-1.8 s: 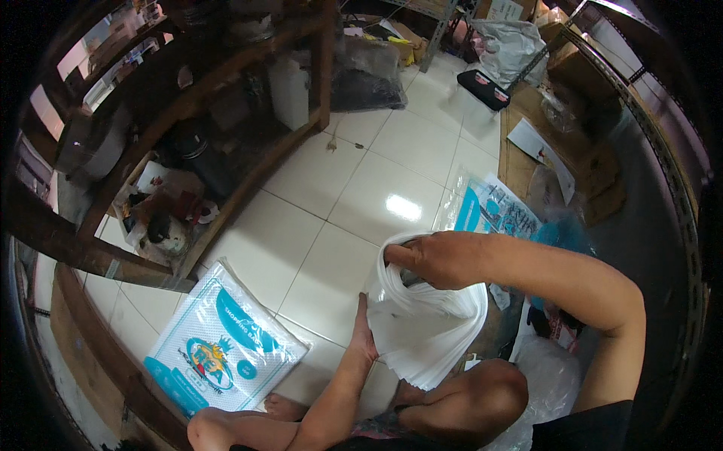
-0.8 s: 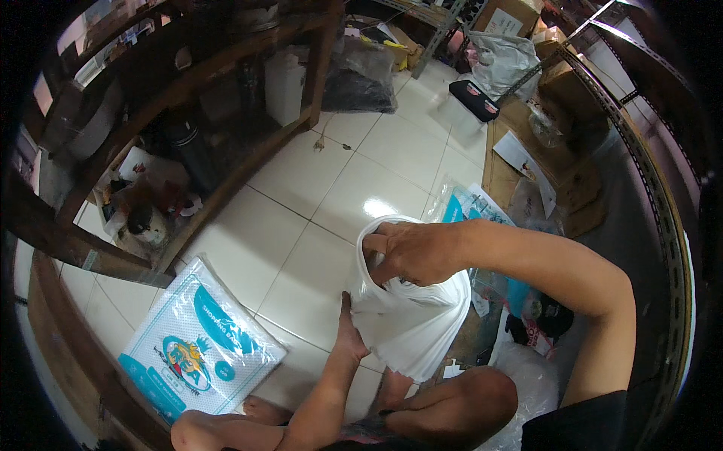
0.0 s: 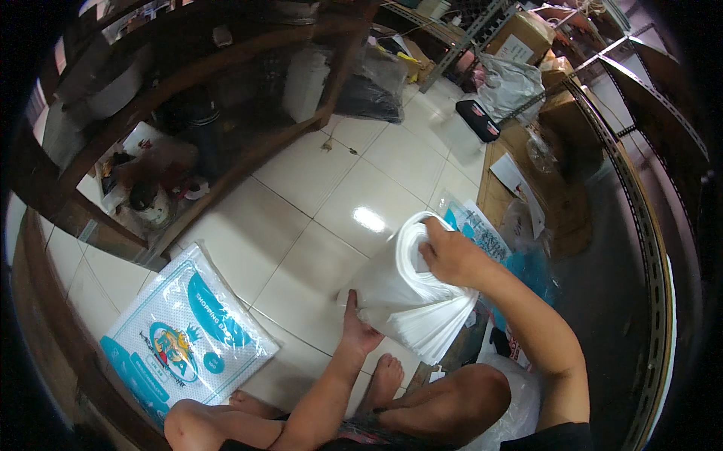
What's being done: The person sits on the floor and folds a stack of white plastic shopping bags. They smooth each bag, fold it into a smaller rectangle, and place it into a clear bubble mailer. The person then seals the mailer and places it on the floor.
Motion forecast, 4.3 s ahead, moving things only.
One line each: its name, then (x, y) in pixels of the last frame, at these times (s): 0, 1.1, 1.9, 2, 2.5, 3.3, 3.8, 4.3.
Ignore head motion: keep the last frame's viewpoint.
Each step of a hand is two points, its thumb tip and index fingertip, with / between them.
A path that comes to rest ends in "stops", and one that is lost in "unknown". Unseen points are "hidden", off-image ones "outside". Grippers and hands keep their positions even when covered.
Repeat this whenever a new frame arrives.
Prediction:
right hand: (424, 247)/(430, 232) (380, 236)/(394, 174) (445, 206)/(458, 167) (438, 228)/(446, 185) (468, 221)/(494, 169) (473, 266)/(481, 257) (471, 268)/(475, 257) (468, 271)/(471, 262)

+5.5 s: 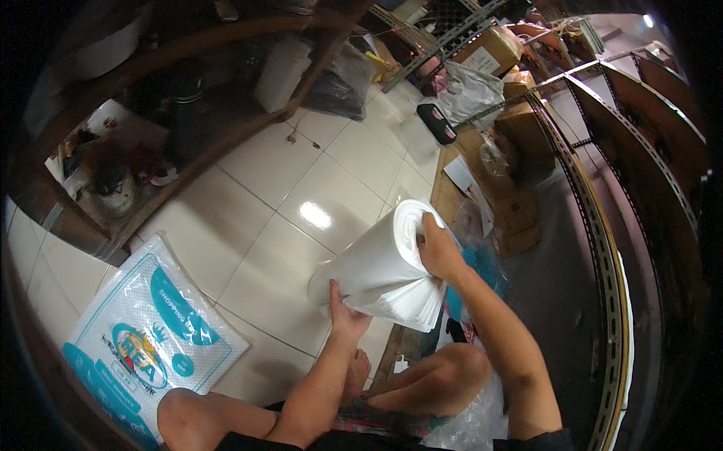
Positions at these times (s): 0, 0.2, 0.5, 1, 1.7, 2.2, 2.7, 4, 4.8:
stack of white plastic shopping bags: (382, 267) (383, 269) (381, 265) (385, 275) (382, 277) (386, 277) (386, 281) (333, 281) (306, 288)
left hand: (330, 279)/(354, 275) (333, 279)/(356, 276) (330, 279)/(355, 276) (336, 281)/(362, 281) (333, 286)/(357, 287) (336, 287)/(360, 288) (339, 287)/(361, 287) (319, 278)/(313, 279) (281, 307)/(282, 312)
right hand: (423, 241)/(425, 222) (425, 238)/(428, 212) (427, 214)/(437, 191) (377, 219)/(389, 185) (409, 204)/(417, 176) (402, 186)/(415, 149) (443, 187)/(443, 162) (386, 318)/(401, 302) (320, 299)/(303, 274)

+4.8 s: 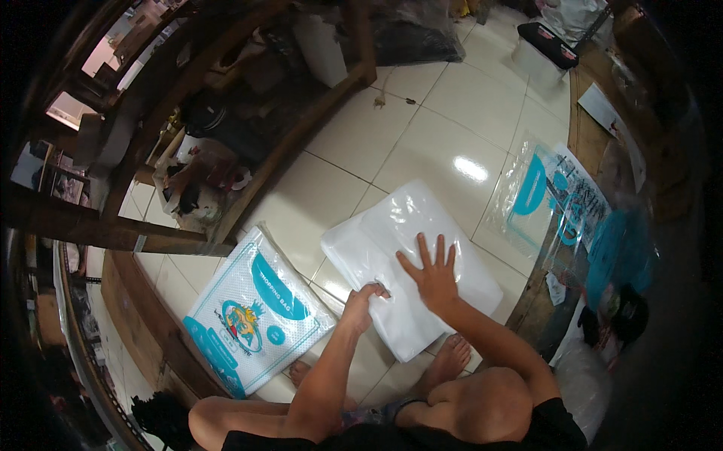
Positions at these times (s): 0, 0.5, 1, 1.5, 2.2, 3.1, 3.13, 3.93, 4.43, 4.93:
stack of white plastic shopping bags: (407, 265) (424, 252) (435, 245) (437, 245) (430, 245) (434, 249) (435, 249) (433, 239) (433, 247) (429, 250)
left hand: (378, 286)/(378, 291) (371, 288)/(369, 291) (368, 288)/(364, 291) (365, 287)/(367, 287) (362, 287)/(363, 288) (362, 291)/(363, 293) (361, 291)/(363, 293) (473, 242)/(459, 210) (434, 263)/(417, 232) (405, 271)/(390, 240)
right hand: (425, 277)/(401, 251) (459, 244)/(449, 210) (453, 235)/(447, 222) (501, 192)/(506, 185) (498, 193)/(504, 182) (469, 218)/(482, 184) stops

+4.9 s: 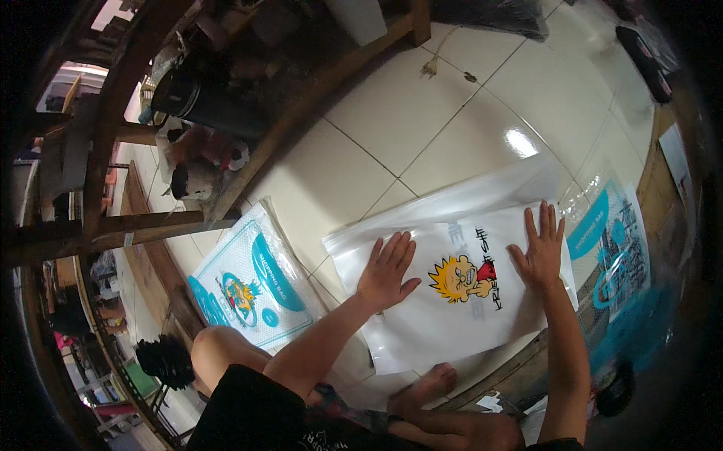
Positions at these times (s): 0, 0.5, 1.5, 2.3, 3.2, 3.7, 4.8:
stack of white plastic shopping bags: (450, 266) (461, 263) (470, 267) (471, 299) (470, 324) (466, 331) (472, 364)
clear plastic packaging bag with blue print: (602, 242) (602, 242) (602, 242) (602, 242) (602, 242) (601, 253) (543, 171)
left hand: (417, 280)/(409, 242) (423, 211)/(417, 175) (435, 210)/(434, 184) (458, 316)/(462, 304) (443, 372)/(459, 346) (543, 239)/(559, 238) (516, 199)/(521, 189)
right hand: (509, 245)/(529, 208) (535, 304)/(541, 306) (479, 322)/(486, 327) (471, 319)/(481, 313) (476, 331)/(476, 326) (459, 352)/(459, 350) (451, 388)/(460, 387)

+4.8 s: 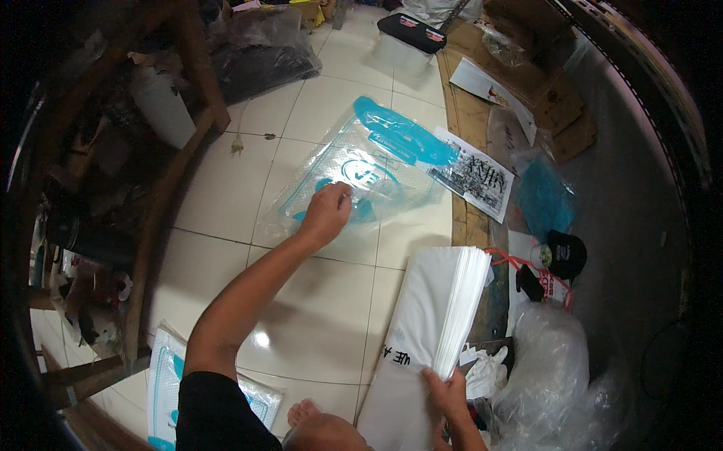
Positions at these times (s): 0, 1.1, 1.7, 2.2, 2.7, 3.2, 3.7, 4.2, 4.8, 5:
stack of white plastic shopping bags: (424, 344) (472, 357) (462, 355) (459, 355) (455, 353) (441, 342) (443, 321) (438, 287) (423, 315) (412, 309)
clear plastic packaging bag with blue print: (361, 171) (352, 208) (354, 210) (348, 218) (350, 222) (340, 220) (357, 184) (389, 173) (372, 187) (365, 207)
left hand: (348, 201)/(348, 192) (353, 288)/(358, 282) (348, 297)/(352, 290) (365, 289)/(361, 287) (380, 264)/(379, 268) (404, 251)/(403, 240) (448, 250)/(446, 240) (435, 353)/(454, 325) (374, 278)/(382, 271) (387, 319)/(390, 312)
right hand: (426, 372)/(434, 368) (489, 391)/(497, 370) (485, 401)/(495, 379) (483, 403)/(494, 382) (475, 394)/(484, 375) (461, 373)/(469, 361) (443, 324)/(454, 314) (445, 323)/(454, 306) (432, 334)/(442, 318) (420, 322)/(433, 308)

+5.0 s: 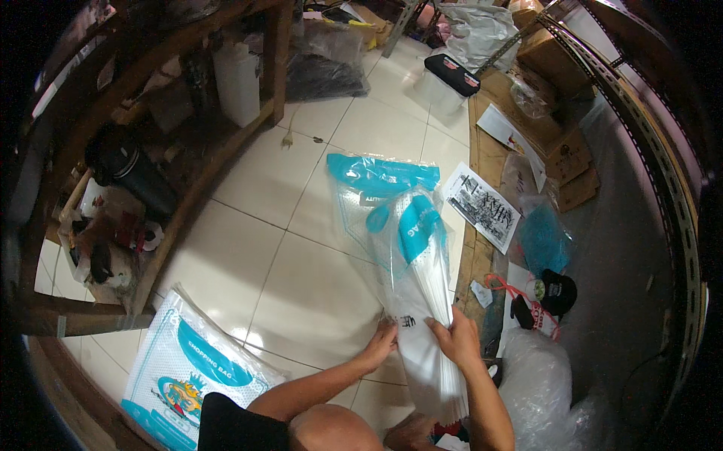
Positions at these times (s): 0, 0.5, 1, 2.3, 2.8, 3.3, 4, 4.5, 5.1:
stack of white plastic shopping bags: (424, 310) (420, 317) (434, 293) (392, 245) (378, 228) (368, 224) (365, 216) (348, 206) (367, 216)
clear plastic packaging bag with blue print: (390, 220) (380, 220) (400, 220) (402, 202) (387, 194) (376, 189) (379, 176) (337, 167) (348, 180)
left hand: (394, 322)/(395, 319) (425, 281)/(427, 250) (461, 324)/(473, 311) (382, 305)/(407, 311) (380, 309)/(402, 313) (383, 317)/(396, 315) (364, 322)/(385, 321) (406, 243)/(396, 212) (423, 273)/(431, 253)
right hand: (430, 321)/(442, 312) (425, 332)/(438, 327) (432, 319)/(435, 307) (398, 241)/(417, 241) (380, 217)/(397, 210) (372, 212)/(384, 203) (367, 194)/(379, 187) (353, 195)/(367, 180) (360, 202)/(373, 188)

